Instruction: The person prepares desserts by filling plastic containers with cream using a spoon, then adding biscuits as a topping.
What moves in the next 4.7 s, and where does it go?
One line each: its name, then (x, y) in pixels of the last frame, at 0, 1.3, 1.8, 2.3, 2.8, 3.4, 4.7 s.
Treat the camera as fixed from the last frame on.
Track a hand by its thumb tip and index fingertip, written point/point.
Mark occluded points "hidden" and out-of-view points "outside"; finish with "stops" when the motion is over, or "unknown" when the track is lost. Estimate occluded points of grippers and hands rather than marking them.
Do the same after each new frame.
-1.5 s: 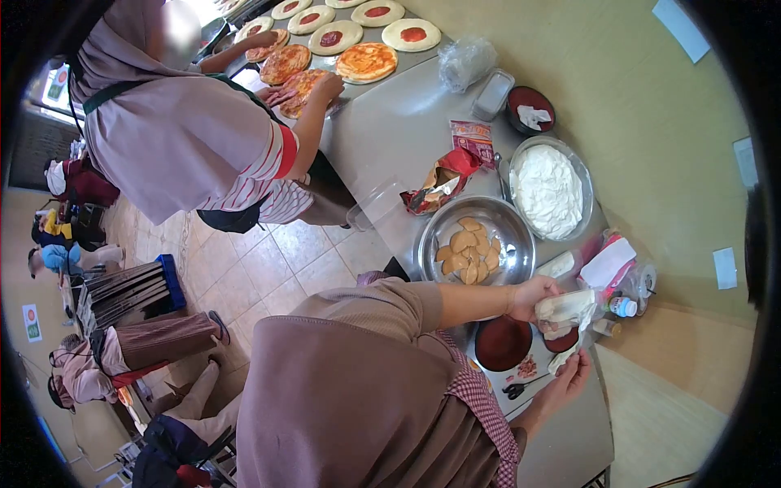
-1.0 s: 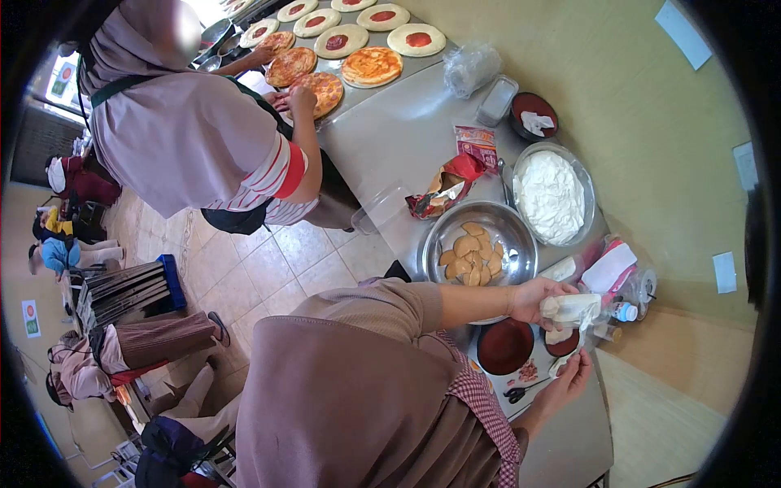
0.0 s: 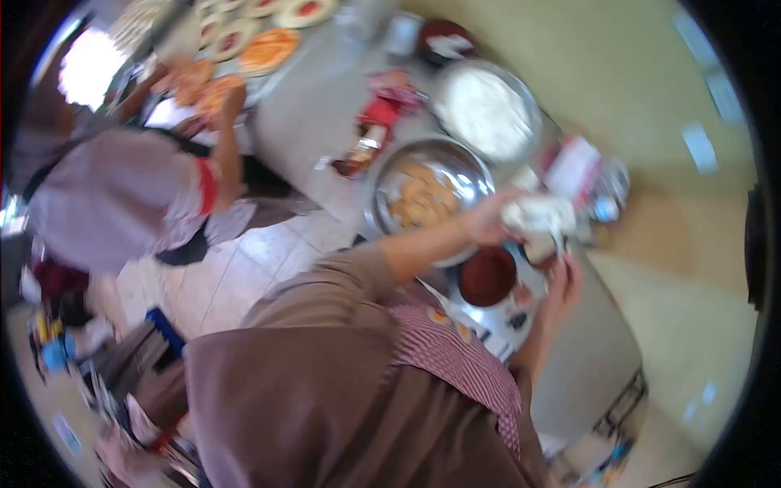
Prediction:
clear rectangular plastic container: (542, 216) (534, 229) (536, 232) (536, 233) (536, 232) (529, 233) (533, 342)
metal spoon: (558, 238) (542, 238) (543, 241) (543, 241) (550, 241) (566, 256) (618, 303)
left hand: (522, 192)/(543, 201) (535, 186)/(543, 220) (542, 187)/(548, 223) (544, 190)/(547, 224) (543, 191)/(544, 221) (536, 199)/(538, 216) (536, 340)/(533, 339)
right hand: (561, 264)/(564, 253) (553, 255)/(554, 249) (557, 258)/(558, 249) (555, 258)/(556, 249) (563, 265)/(565, 259) (576, 279)/(577, 271) (613, 321)/(614, 312)

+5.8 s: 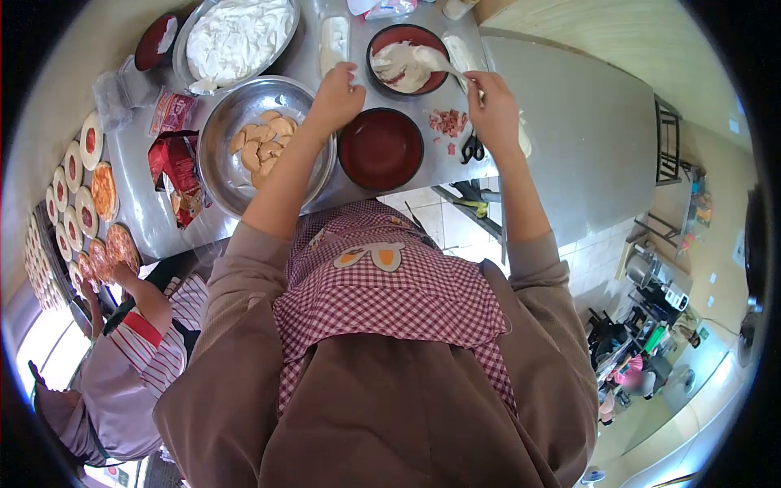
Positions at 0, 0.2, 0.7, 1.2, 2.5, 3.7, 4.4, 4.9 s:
clear rectangular plastic container: (207, 246) (207, 246) (207, 246) (207, 246) (207, 246) (204, 252) (200, 130) (370, 65)
metal spoon: (447, 67) (428, 55) (425, 68) (410, 88) (406, 85) (428, 69) (444, 66) (441, 72)
left hand: (360, 88)/(359, 69) (367, 74)/(357, 63) (380, 69)/(372, 54) (383, 71)/(376, 55) (386, 80)/(379, 57) (203, 232)/(200, 231) (206, 93)/(223, 77) (318, 56)/(368, 48)
right hand: (474, 85)/(471, 74) (450, 74)/(448, 63) (454, 81)/(442, 71) (427, 99)/(420, 92) (417, 91)/(416, 85) (445, 96)/(448, 87) (460, 96)/(462, 86) (467, 106)/(467, 92)

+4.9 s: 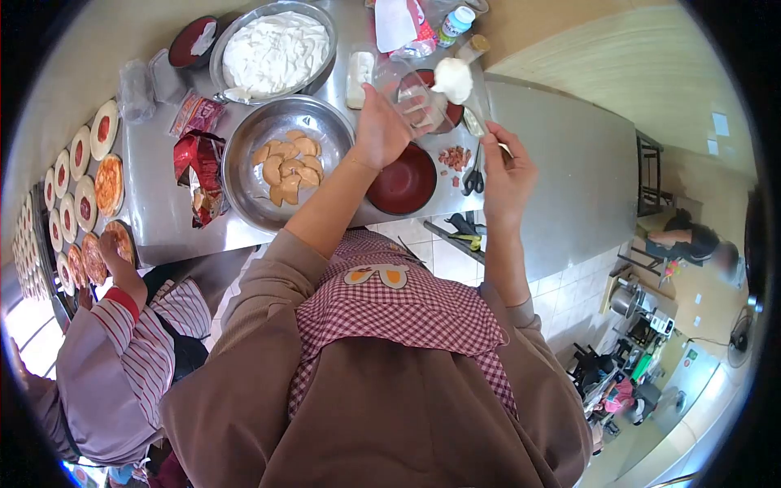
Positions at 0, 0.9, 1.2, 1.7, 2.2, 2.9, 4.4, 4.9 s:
clear rectangular plastic container: (411, 96) (434, 97) (439, 97) (450, 111) (452, 117) (446, 112) (413, 126) (368, 113)
metal spoon: (469, 107) (456, 96) (467, 92) (463, 110) (462, 114) (484, 128) (427, 119) (391, 104)
left hand: (364, 82)/(401, 83) (419, 105)/(439, 81) (430, 109)/(437, 71) (449, 125)/(456, 81) (447, 131)/(452, 83) (425, 128)/(430, 77) (383, 84)/(416, 109) (334, 104)/(366, 104)
right hand: (487, 136)/(487, 125) (483, 137)/(483, 114) (497, 136)/(494, 114) (490, 131)/(486, 121) (488, 134)/(484, 124) (512, 145)/(509, 137) (462, 127)/(455, 118) (423, 103)/(415, 95)

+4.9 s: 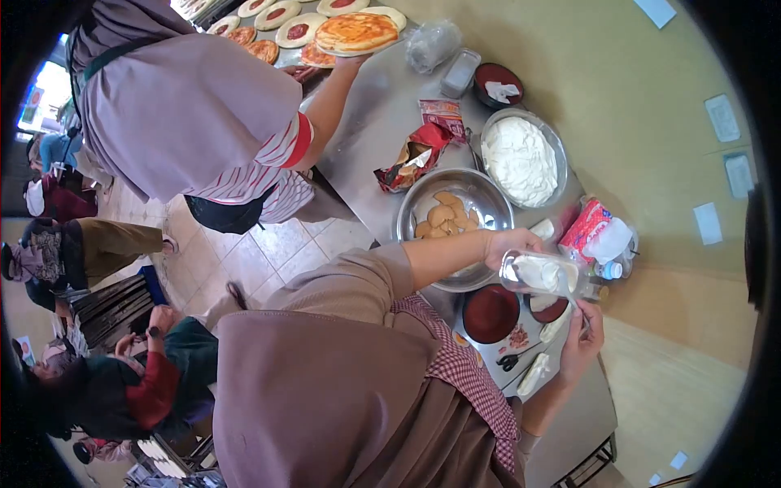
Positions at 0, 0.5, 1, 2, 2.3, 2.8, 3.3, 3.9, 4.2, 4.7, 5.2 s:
clear rectangular plastic container: (539, 274) (546, 280) (544, 286) (564, 281) (569, 287) (565, 289) (563, 288) (551, 295) stops
metal spoon: (566, 293) (564, 289) (546, 290) (570, 301) (560, 296) (556, 295) (562, 293) (551, 297) (554, 300) (554, 308) (567, 320)
left hand: (539, 252)/(550, 273) (550, 256)/(563, 273) (556, 259)/(563, 282) (548, 290)/(568, 277) (568, 262)/(579, 277) (565, 264)/(577, 279) (565, 265)/(577, 276) (560, 271)/(567, 292) (565, 274)/(570, 294) (567, 274)/(569, 298) (564, 268)/(566, 292)
right hand: (577, 310)/(579, 302) (582, 312)/(582, 304) (564, 305)/(564, 299) (579, 320)/(587, 313) (571, 324)/(578, 317) (564, 326)/(569, 320) (567, 327)/(573, 320) (563, 317)/(566, 310) (569, 319)/(572, 314) (572, 328)/(574, 322) (584, 341)/(586, 336)

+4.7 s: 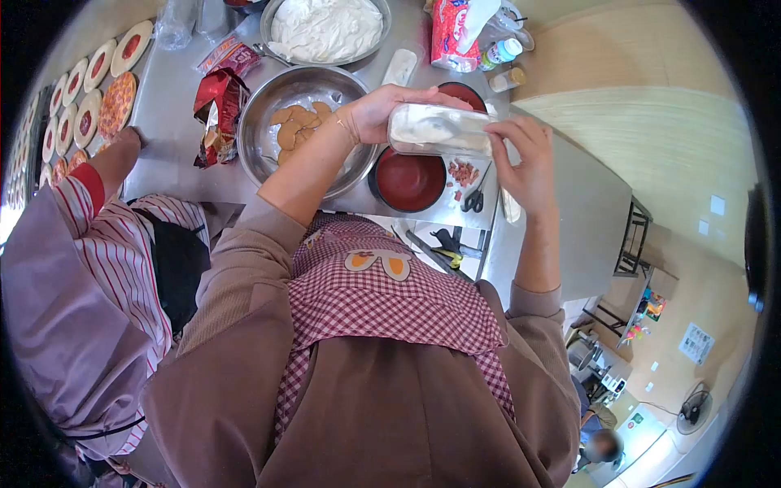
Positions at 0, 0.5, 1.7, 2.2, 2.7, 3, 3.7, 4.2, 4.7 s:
clear rectangular plastic container: (442, 129) (433, 126) (328, 112) (267, 109) (158, 92) (170, 109) (199, 104) (179, 92) (190, 105)
metal spoon: (464, 128) (490, 129) (467, 137) stops
small blue bottle with white cap: (500, 54) (500, 54) (500, 54) (500, 54) (500, 54) (500, 54) hidden hidden (450, 40)
left hand: (437, 85)/(467, 107) (429, 81)/(458, 103) (303, 107)/(338, 97) (231, 108)/(273, 91) (139, 96)/(155, 81) (151, 106)/(164, 97) (171, 106)/(166, 109) (173, 92)/(154, 96) (239, 210)/(193, 122)
right hand: (495, 138)/(492, 130) (524, 141)/(522, 134) (485, 146)/(490, 136) (404, 177)/(403, 166) (418, 141)/(422, 123) (464, 101)/(469, 86) (502, 46)/(522, 44) (508, 41)/(524, 35) (498, 25)/outside

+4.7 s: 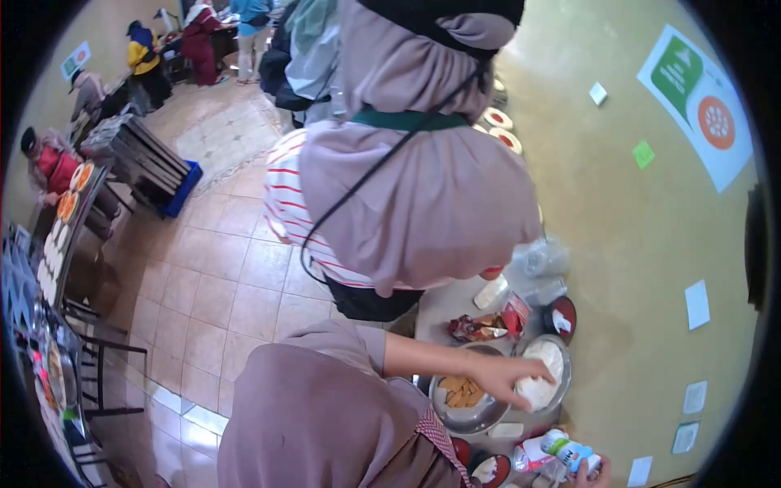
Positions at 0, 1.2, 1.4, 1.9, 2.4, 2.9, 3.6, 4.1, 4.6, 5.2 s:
small blue bottle with white cap: (570, 453) (442, 371) (433, 381) (422, 401) (393, 388) (375, 405) (373, 418) (386, 413) (373, 407) (366, 414)
left hand: (523, 411)/(551, 383) (428, 385)/(455, 353) (415, 400)/(442, 374) (403, 408)/(428, 395) (380, 393)/(403, 386) (363, 401)/(387, 402) (361, 413)/(378, 410) (371, 414)/(390, 407) (364, 401)/(382, 400) (354, 414)/(375, 413)
right hand: (581, 462)/(596, 457) (477, 353)/(475, 372) (464, 369)/(463, 386) (452, 408)/(433, 411) (347, 431)/(344, 435) (396, 433)/(396, 425) (397, 426)/(391, 427) unknown

